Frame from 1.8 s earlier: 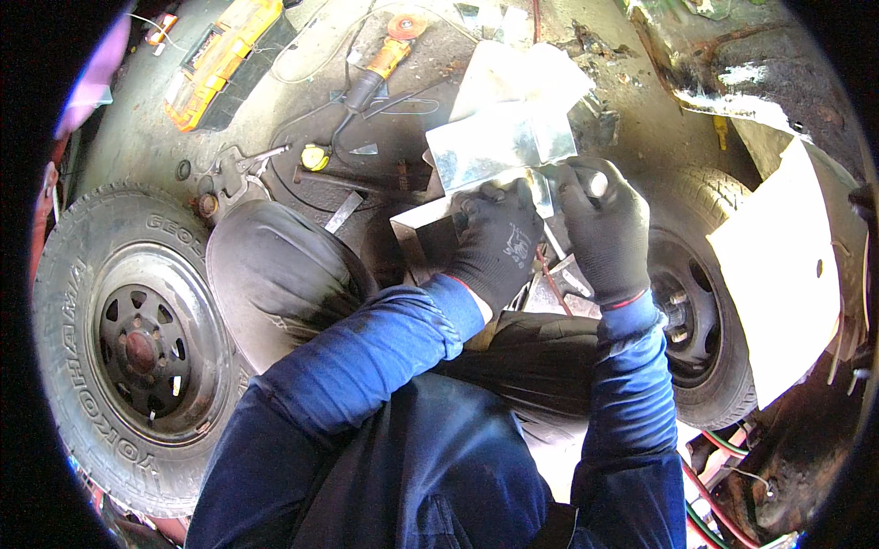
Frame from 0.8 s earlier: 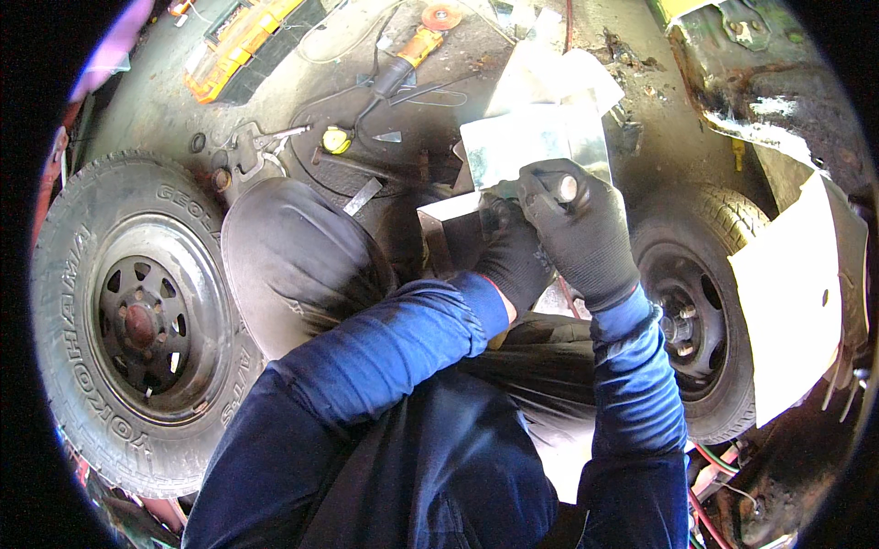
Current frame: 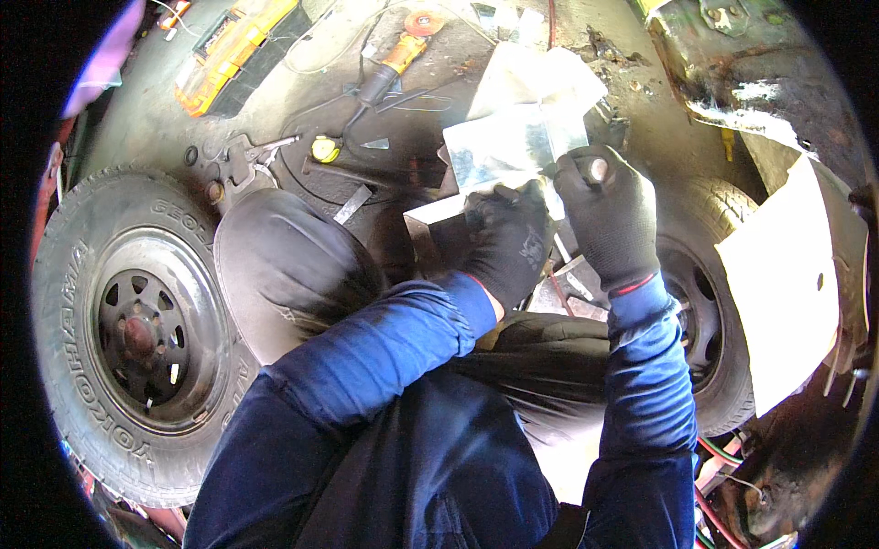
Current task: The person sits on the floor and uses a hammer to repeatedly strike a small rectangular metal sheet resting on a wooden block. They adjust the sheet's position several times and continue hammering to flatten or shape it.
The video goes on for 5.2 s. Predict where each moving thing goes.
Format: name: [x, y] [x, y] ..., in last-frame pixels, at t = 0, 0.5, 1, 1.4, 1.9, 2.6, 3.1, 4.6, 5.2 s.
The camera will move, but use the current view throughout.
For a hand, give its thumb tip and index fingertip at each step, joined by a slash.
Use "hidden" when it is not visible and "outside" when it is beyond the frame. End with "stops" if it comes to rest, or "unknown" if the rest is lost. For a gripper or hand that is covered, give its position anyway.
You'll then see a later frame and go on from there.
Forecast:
steel try square: [438, 210] [438, 209] [439, 210] [436, 208] [464, 192] [223, 91] [228, 115] hidden hidden
pointed metal scribing tool: [591, 170] [587, 172] [526, 190] [580, 194] [635, 299] hidden hidden hidden hidden
left hand: [529, 230]/[520, 199] [528, 230]/[525, 199] [543, 239]/[557, 227] [525, 236]/[524, 207] [459, 215]/[442, 169] [227, 136]/[218, 149] [234, 158]/[231, 160] [249, 67]/[268, 69] [241, 117]/[257, 110]
right hand: [563, 163]/[570, 167] [561, 167]/[571, 168] [490, 195]/[502, 180] [573, 206]/[575, 182] [631, 310]/[640, 287] [555, 269]/[566, 250] [557, 251]/[570, 230] [594, 259]/[591, 254] [542, 250]/[549, 249]

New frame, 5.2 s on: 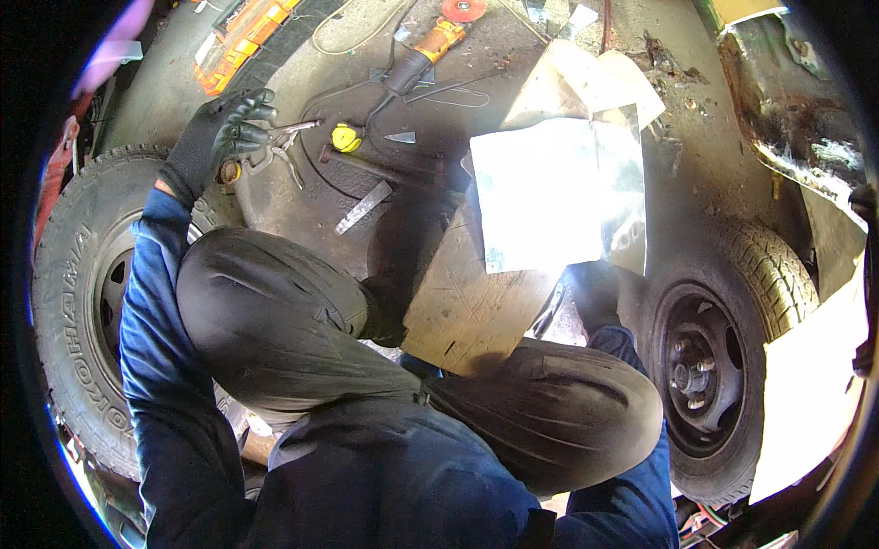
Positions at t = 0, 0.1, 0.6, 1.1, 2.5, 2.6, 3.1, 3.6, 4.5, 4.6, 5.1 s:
shiny metal sheet: [558, 194] [558, 194] [558, 194] [564, 192] [563, 97] [564, 98] [585, 71] [615, 82] [642, 152] [642, 152] [622, 89]
steel-handled hammer: hidden hidden hidden [651, 304] [601, 171] [615, 166] [604, 188] [684, 177] [726, 233] [723, 237] [712, 141]
wooden plank: [478, 277] [478, 277] [478, 277] [478, 277] [478, 277] [478, 277] [478, 277] [478, 277] [520, 199] [521, 205] [527, 216]
left hand: [248, 104]/[267, 95] [254, 103]/[273, 96] [319, 114]/[319, 110] [490, 128]/[473, 121] [475, 90]/[457, 100] [483, 87]/[463, 96] [508, 47]/[496, 56] [564, 17]/[572, 21] [537, 8]/[538, 31] [541, 22]/[542, 33] [575, 55]/[584, 31]
right hand: [570, 271]/[577, 270] [571, 270]/[579, 270] [573, 274]/[587, 264] [611, 321]/[610, 308] [586, 204]/[601, 190] [600, 201]/[612, 191] [594, 227]/[604, 226] [645, 196]/[654, 191] [687, 232]/[688, 218] [683, 233]/[686, 218] [676, 163]/[675, 172]

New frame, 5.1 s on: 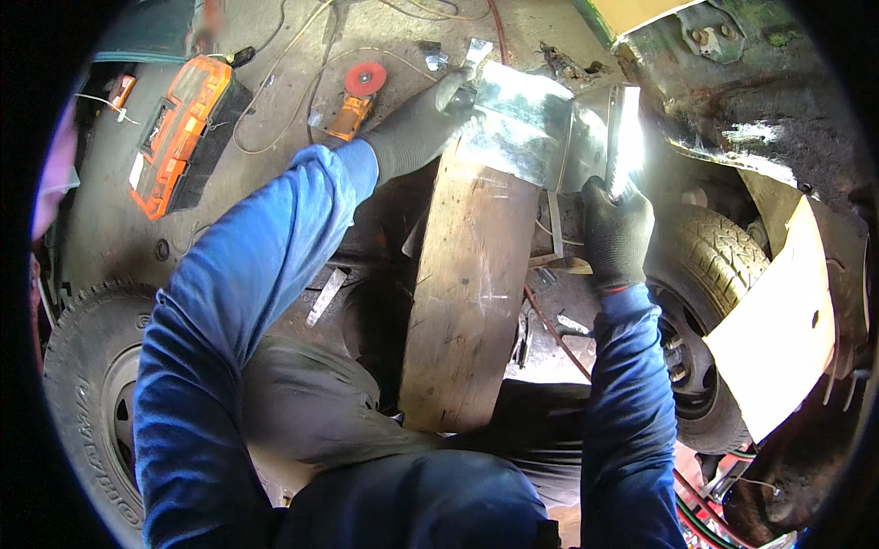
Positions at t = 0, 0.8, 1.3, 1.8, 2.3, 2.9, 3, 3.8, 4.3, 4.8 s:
steel-handled hammer: [621, 165] [621, 172] [632, 335] [559, 301] [543, 219] [534, 219] [534, 218] [525, 220] [522, 218] [522, 212]
bent steel dolly bar: hidden hidden hidden hidden hidden hidden hidden hidden [374, 107] [466, 104]
left hand: [478, 111]/[482, 80] [470, 158]/[474, 116] [467, 165]/[480, 125] [473, 161]/[474, 107] [468, 160]/[459, 101] [366, 147]/[367, 133] [333, 199]/[336, 195] [346, 288]/[340, 277] [373, 119]/[396, 90] [465, 128]/[484, 110]
right hand: [594, 185]/[595, 192] [597, 187]/[602, 187] [606, 331]/[623, 291] [549, 353]/[553, 310] [523, 259]/[537, 230] [523, 256]/[543, 218] [522, 255]/[541, 219] [514, 255]/[534, 220] stops

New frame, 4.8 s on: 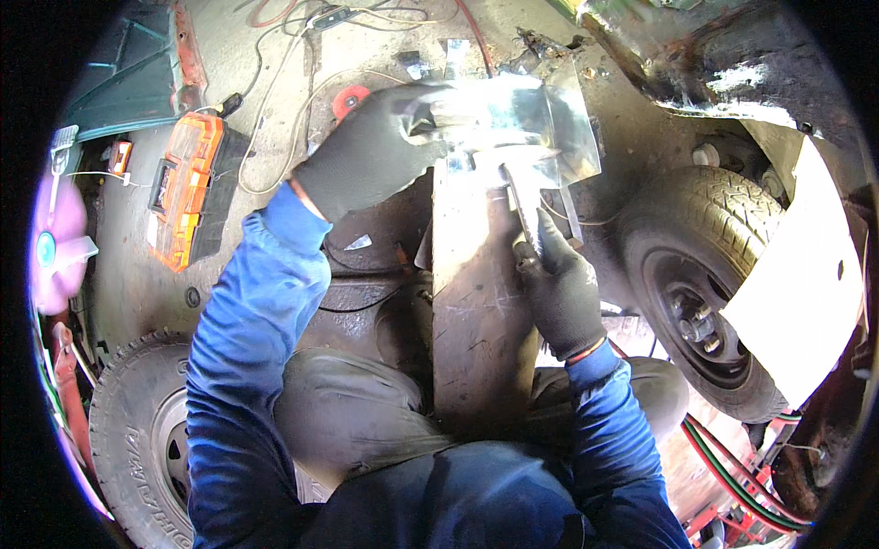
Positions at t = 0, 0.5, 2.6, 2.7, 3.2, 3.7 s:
steel-handled hammer: [525, 206] [526, 212] [636, 95] hidden [608, 144] hidden
bent steel dolly bar: [442, 113] [427, 87] [485, 100] [489, 97] [453, 84] [486, 92]
left hand: [446, 137]/[462, 114] [429, 121]/[417, 127] [457, 133]/[458, 119] [455, 129]/[458, 116] [455, 120]/[453, 115] [461, 124]/[455, 115]
right hand: [524, 245]/[542, 211] [524, 253]/[542, 220] [660, 235]/[677, 120] [708, 248]/[760, 115] [630, 234]/[637, 152] [737, 230]/[785, 133]

